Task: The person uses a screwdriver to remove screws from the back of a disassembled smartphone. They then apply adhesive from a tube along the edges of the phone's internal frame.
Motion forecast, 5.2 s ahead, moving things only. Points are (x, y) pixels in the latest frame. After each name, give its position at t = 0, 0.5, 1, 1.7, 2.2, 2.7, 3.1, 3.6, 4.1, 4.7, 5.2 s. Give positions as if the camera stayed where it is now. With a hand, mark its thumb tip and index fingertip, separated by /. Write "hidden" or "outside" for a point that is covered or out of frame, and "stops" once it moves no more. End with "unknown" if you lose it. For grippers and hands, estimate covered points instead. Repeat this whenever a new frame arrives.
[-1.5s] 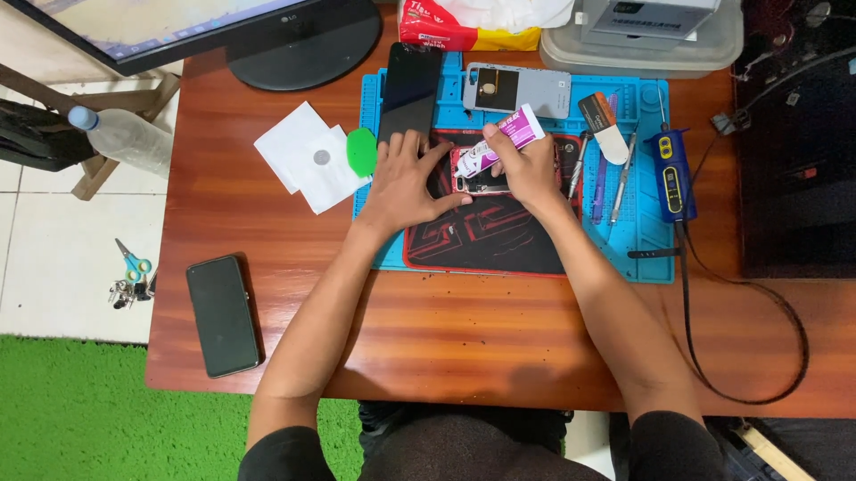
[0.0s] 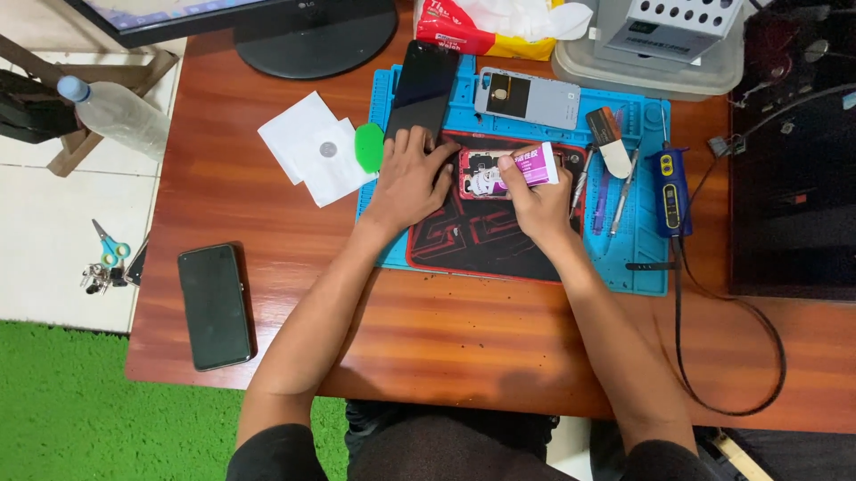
white and purple adhesive tube: (514, 170) (511, 171) (510, 172) (519, 176) (532, 178) (548, 180) (559, 182) (576, 183) (591, 185) (610, 185) (621, 182)
right hand: (499, 160)/(503, 169) (495, 162)/(498, 174) (493, 165)/(498, 183) (504, 173)/(509, 187) (515, 172)/(520, 185) (533, 172)/(535, 191) (547, 172)/(544, 189) (565, 170)/(562, 184) (579, 170)/(575, 188) (598, 169)/(595, 202) (610, 167)/(608, 194)

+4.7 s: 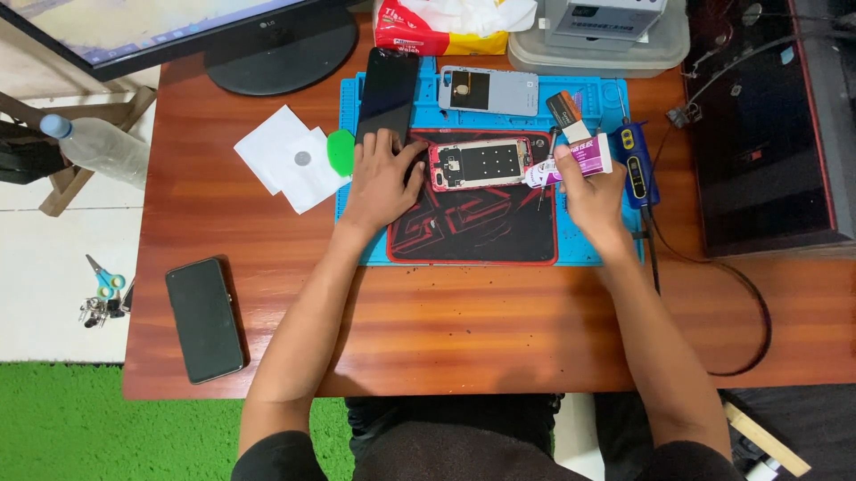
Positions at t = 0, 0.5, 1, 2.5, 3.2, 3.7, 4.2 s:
white and purple adhesive tube: (570, 162) (581, 158) (582, 149) (579, 123) (575, 115) (567, 111) (555, 110)
right hand: (556, 147)/(559, 180) (568, 144)/(570, 172) (570, 136)/(572, 170) (569, 109)/(568, 146) (565, 100)/(562, 133) (558, 92)/(558, 121) (546, 96)/(548, 124)

